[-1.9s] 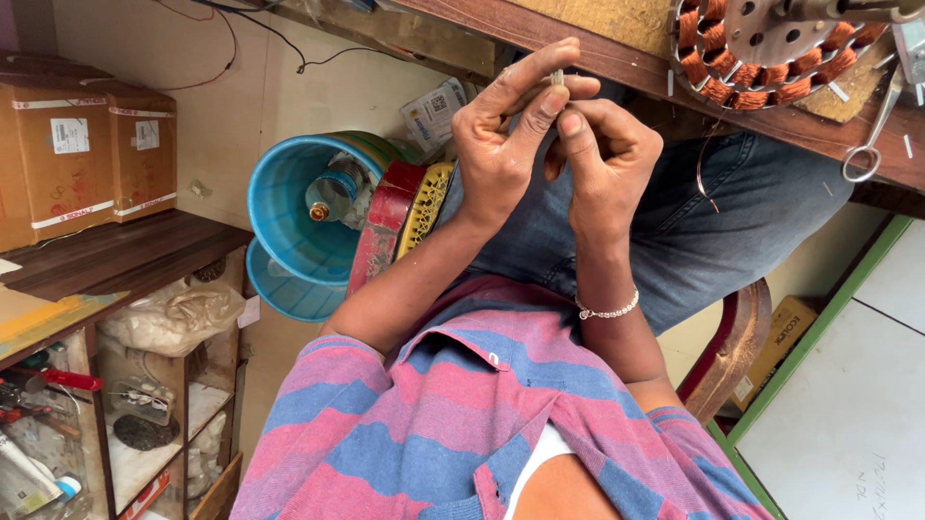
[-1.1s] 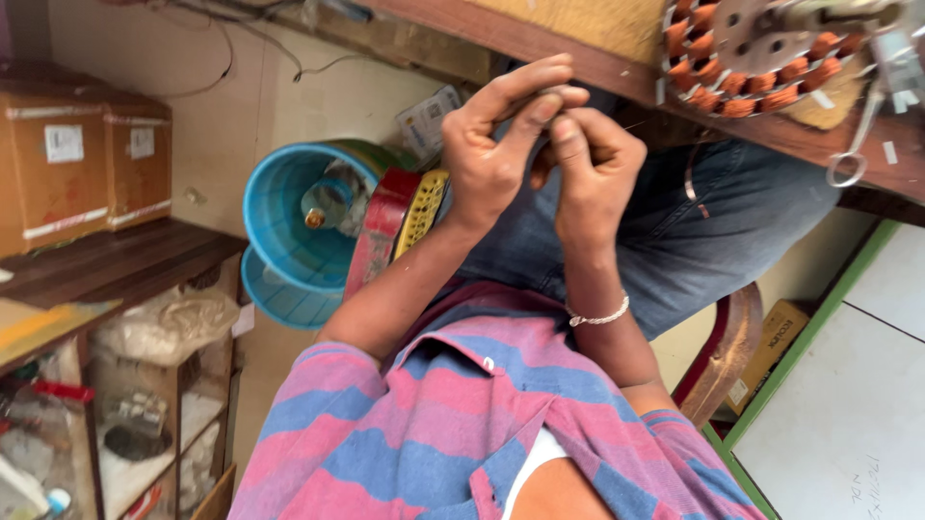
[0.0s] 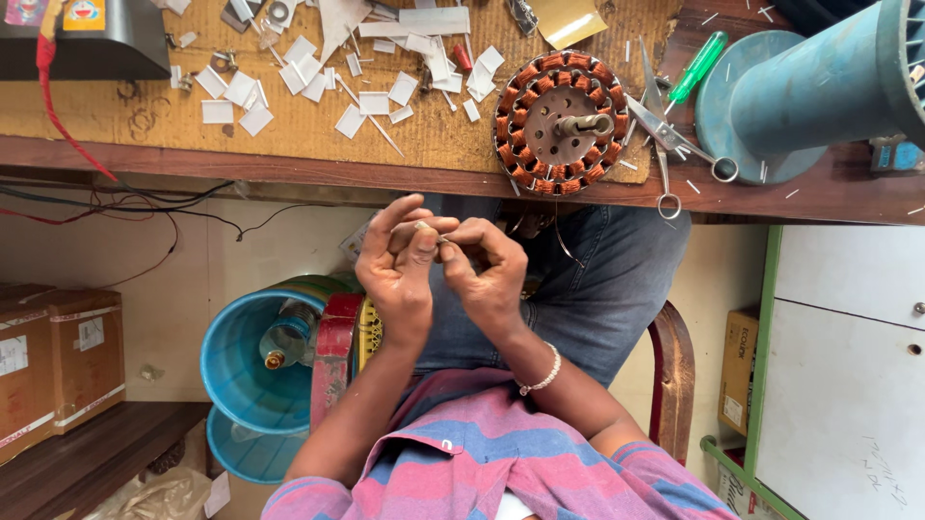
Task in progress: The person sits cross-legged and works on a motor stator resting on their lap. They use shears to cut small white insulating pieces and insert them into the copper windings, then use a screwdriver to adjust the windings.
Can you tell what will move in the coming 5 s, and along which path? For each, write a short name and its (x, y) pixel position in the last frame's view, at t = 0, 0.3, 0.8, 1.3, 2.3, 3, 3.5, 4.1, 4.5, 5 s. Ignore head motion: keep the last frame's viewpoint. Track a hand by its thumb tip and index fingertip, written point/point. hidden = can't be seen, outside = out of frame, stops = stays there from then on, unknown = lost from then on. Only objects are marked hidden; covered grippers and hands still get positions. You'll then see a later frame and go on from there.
steel scissors: (668, 140) (668, 140) (668, 140) (661, 154) (500, 246) (520, 217) (684, 100) (705, 164) (658, 136) (677, 118)
bunch of thin white insulating sticks: (439, 240) (456, 267) (441, 246) (424, 240) (470, 217) (502, 186) (456, 109) (492, 156) (517, 212) (498, 222)
left hand: (436, 228)/(407, 189) (437, 273)/(451, 245) (440, 252)/(439, 249) (423, 246)/(421, 253) (465, 222)/(461, 230) (496, 186)/(487, 192) (460, 113)/(466, 115) (485, 160)/(488, 149) (501, 223)/(508, 209) (498, 229)/(502, 218)
right hand: (442, 243)/(445, 244) (455, 269)/(465, 263) (608, 224)/(614, 218) (695, 214)/(739, 170) (496, 336)/(470, 279) (518, 312)/(506, 261) (683, 171)/(712, 155) (701, 187)/(707, 171) (695, 142)/(697, 125) (623, 129)/(617, 113)

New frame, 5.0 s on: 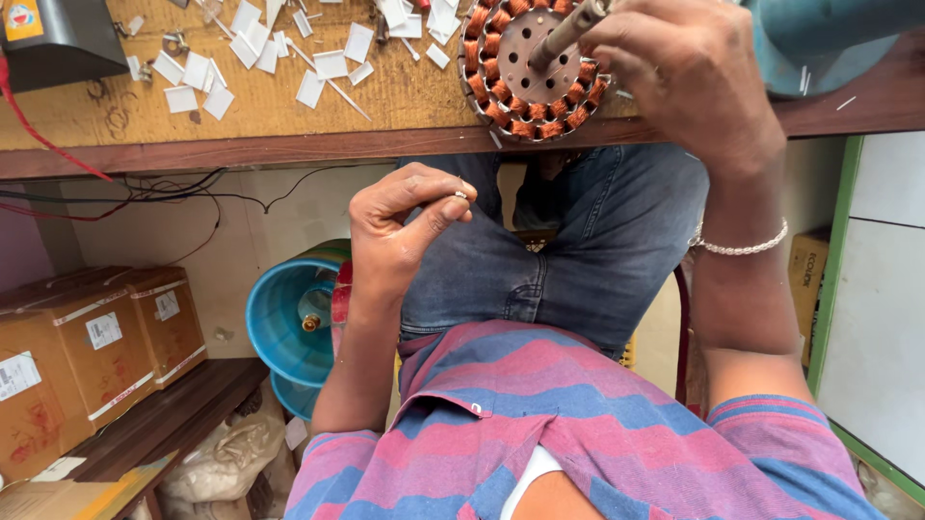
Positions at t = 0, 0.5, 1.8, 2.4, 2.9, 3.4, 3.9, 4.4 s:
copper-wound motor stator: (536, 61) (544, 60) outside outside (561, 1) outside outside outside
bunch of thin white insulating sticks: (461, 196) (468, 146) outside outside outside outside outside outside
left hand: (462, 204)/(465, 191) (473, 162)/(473, 143) outside outside outside outside outside outside
right hand: (606, 59)/(595, 42) (593, 65)/(601, 38) outside outside outside outside outside outside

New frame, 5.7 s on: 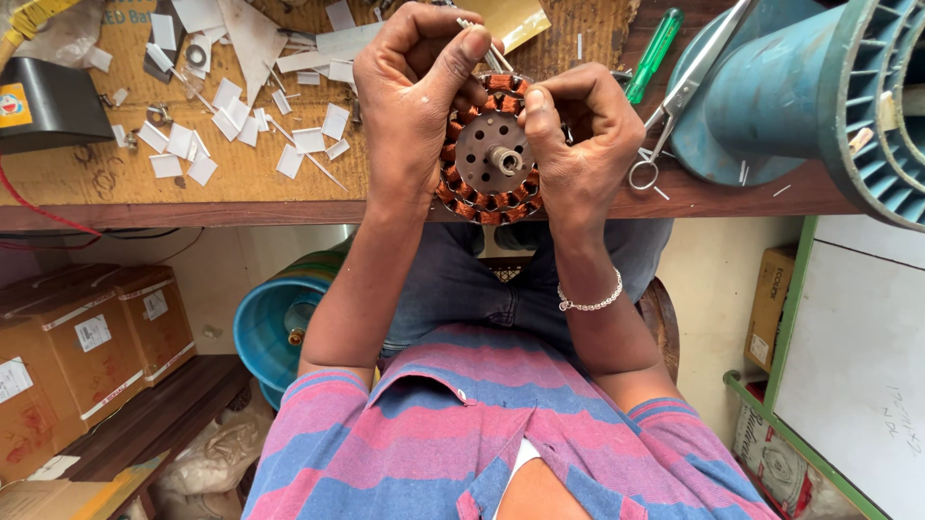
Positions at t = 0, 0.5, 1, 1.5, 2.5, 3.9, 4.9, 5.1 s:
bunch of thin white insulating sticks: (484, 43) (488, 48) (487, 50) (488, 51) (487, 56) (485, 80) stops
left hand: (480, 36)/(475, 29) (482, 43)/(478, 36) (482, 43)/(478, 37) (484, 46)/(479, 40) (484, 53)/(475, 46) (483, 79)/(474, 68) (474, 77)/(464, 68) (479, 83)/(467, 73)
right hand: (533, 88)/(541, 97) (531, 88)/(540, 94) (531, 86)/(540, 96) (530, 86)/(538, 94) (529, 89)/(538, 95) (518, 102)/(531, 88) (517, 109)/(527, 97) (509, 106)/(527, 82)

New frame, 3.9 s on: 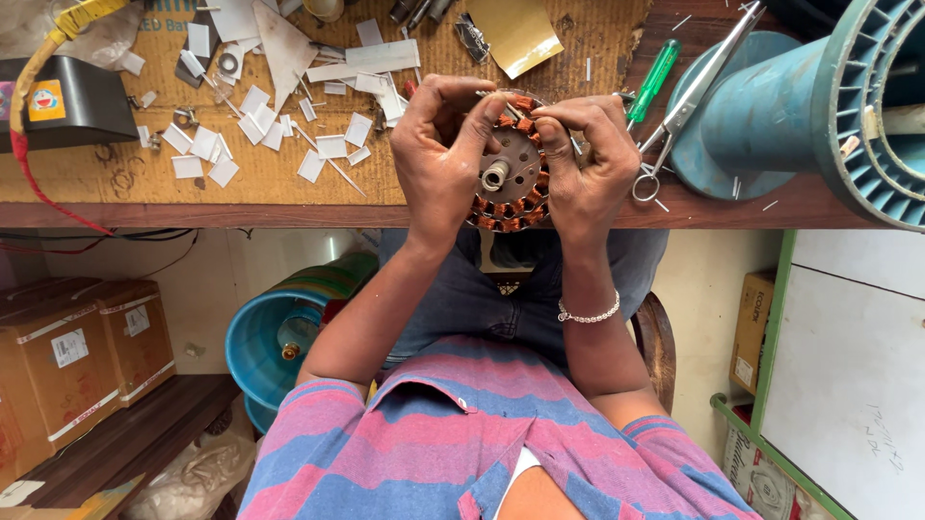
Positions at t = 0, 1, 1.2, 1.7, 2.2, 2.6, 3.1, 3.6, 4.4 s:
bunch of thin white insulating sticks: (502, 103) (501, 104) (502, 105) (516, 112) (510, 110) (512, 115) (482, 110) (492, 126) (488, 124)
left hand: (500, 101)/(491, 92) (492, 100)/(482, 91) (495, 105)/(484, 96) (507, 115)/(498, 105) (517, 128)/(514, 107) (521, 137)/(527, 115) (507, 124)/(511, 114) (511, 138)/(511, 119) (508, 133)/(512, 122)
right hand: (532, 123)/(543, 111) (529, 130)/(539, 120) (522, 127)/(540, 106) (543, 115)/(548, 113) (546, 129)/(551, 120) (532, 134)/(540, 126) (521, 139)/(534, 130) (533, 136)/(540, 130) (517, 146)/(532, 136)

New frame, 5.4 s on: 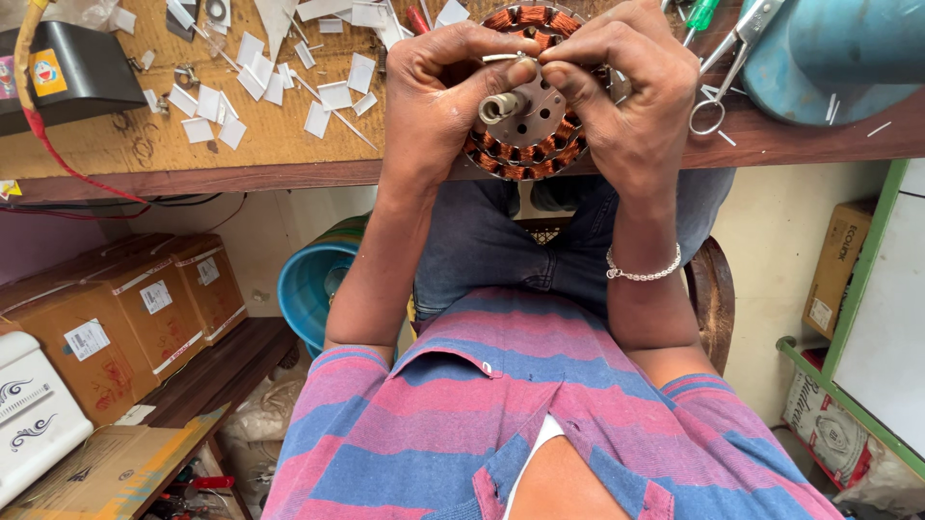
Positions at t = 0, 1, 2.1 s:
bunch of thin white insulating sticks: (504, 56) (514, 58) (544, 65)
right hand: (535, 68)/(554, 47) (542, 78)/(562, 53) (563, 83)/(570, 69)

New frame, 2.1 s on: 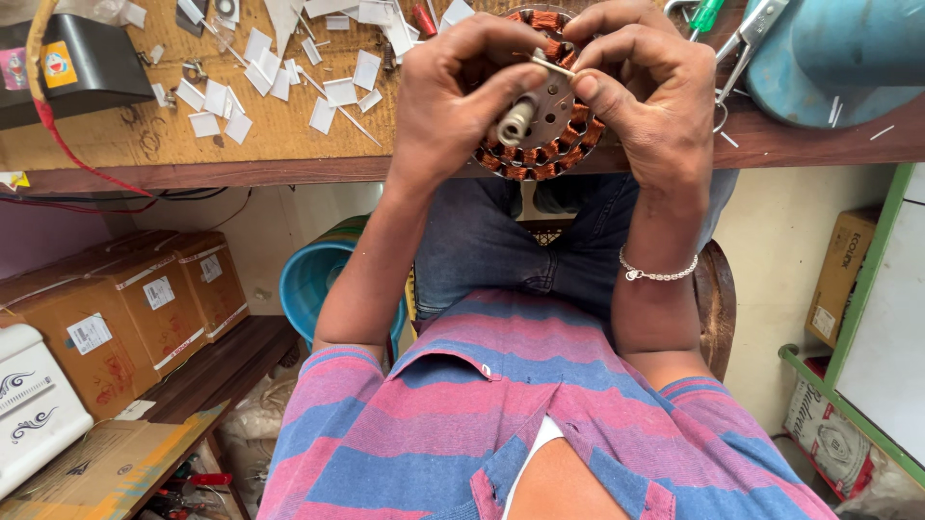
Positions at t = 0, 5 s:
right hand: (570, 84)/(578, 71) (616, 61)/(614, 93)

